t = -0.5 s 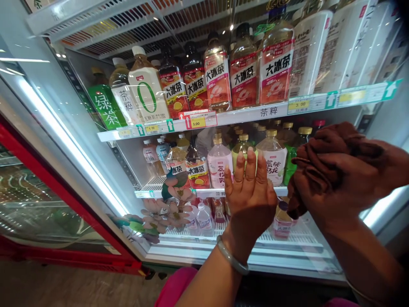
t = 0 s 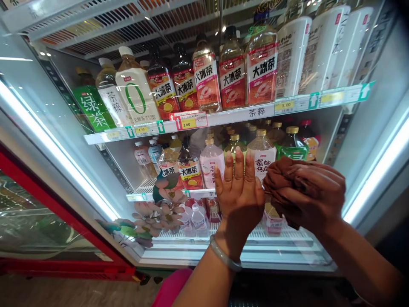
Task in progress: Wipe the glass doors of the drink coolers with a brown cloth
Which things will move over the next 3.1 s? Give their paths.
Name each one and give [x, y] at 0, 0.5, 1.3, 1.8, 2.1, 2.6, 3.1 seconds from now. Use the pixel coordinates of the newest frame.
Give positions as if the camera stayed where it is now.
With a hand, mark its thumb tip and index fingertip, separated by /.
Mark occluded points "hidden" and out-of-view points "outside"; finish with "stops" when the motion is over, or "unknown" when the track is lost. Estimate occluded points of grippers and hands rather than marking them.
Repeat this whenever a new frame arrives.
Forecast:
brown cloth: [286, 186] [294, 172] [311, 140] [402, 64] [401, 26] outside outside
left hand: [255, 180]/[250, 155] [254, 182]/[251, 156] [251, 179]/[251, 152] [282, 126]/[315, 51] [301, 56]/outside unknown

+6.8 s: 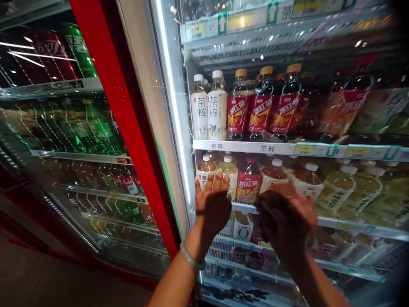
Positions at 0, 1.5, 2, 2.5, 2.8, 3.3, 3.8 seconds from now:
left hand: [227, 196]/[226, 175] [334, 85]/[372, 3] outside unknown

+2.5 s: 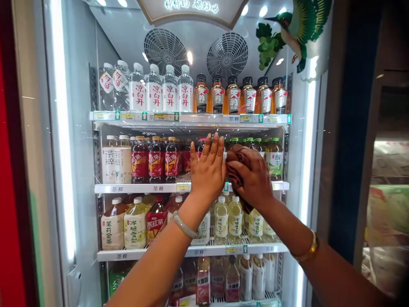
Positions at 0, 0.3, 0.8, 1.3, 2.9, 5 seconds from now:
brown cloth: [238, 169] [283, 154] [306, 166] [306, 164] [276, 203] [180, 215]
left hand: [222, 161]/[223, 136] [234, 158]/[236, 134] [267, 159]/[274, 135] [265, 162]/[271, 138] [260, 201]/[262, 179] [160, 213]/[158, 190]
right hand: [235, 172]/[231, 161] [269, 157]/[273, 142] [292, 165]/[300, 151] [292, 163]/[302, 146] [266, 208]/[270, 198] [167, 221]/[161, 213]

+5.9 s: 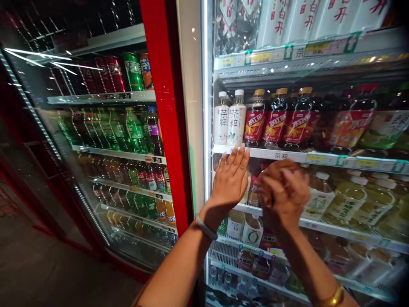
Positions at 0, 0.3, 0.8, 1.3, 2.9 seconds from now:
brown cloth: [275, 181] [244, 141] [203, 88] [207, 17] [190, 155]
left hand: [244, 173]/[250, 150] [220, 158]/[224, 135] [197, 126]/[193, 102] [189, 102]/[187, 70] [173, 184]/[173, 162]
right hand: [260, 185]/[264, 179] [236, 157]/[234, 142] [203, 104]/[187, 88] [196, 31]/[179, 9] [186, 168]/[186, 155]

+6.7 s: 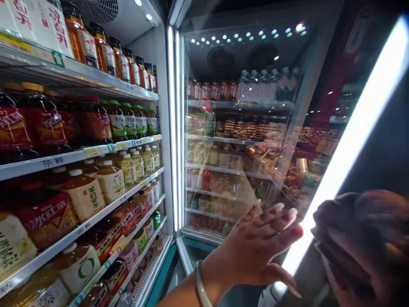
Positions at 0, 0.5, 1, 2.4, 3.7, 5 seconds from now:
brown cloth: hidden hidden [279, 182] [234, 165] [224, 156] [203, 145]
white-framed glass cooler door: [259, 158] [257, 153] [263, 158] [250, 164] stops
left hand: [302, 288]/[301, 226] [286, 212]/[290, 172] [252, 177]/[274, 165] [223, 166]/[225, 149] [216, 164]/[216, 149] [200, 155]/[198, 142]

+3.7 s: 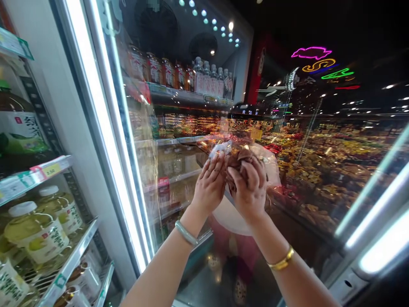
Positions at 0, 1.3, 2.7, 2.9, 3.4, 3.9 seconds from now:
brown cloth: [243, 166] [196, 157] [179, 174] [187, 192] [203, 206] [221, 212]
left hand: [223, 179]/[227, 160] [184, 173]/[183, 154] [167, 190]/[163, 176] [172, 194]/[166, 179] [185, 205]/[181, 188] [196, 213]/[193, 194]
right hand: [234, 178]/[231, 171] [192, 169]/[187, 161] [173, 188]/[166, 180] [184, 206]/[175, 200] [202, 217]/[192, 213] [217, 222]/[209, 219]

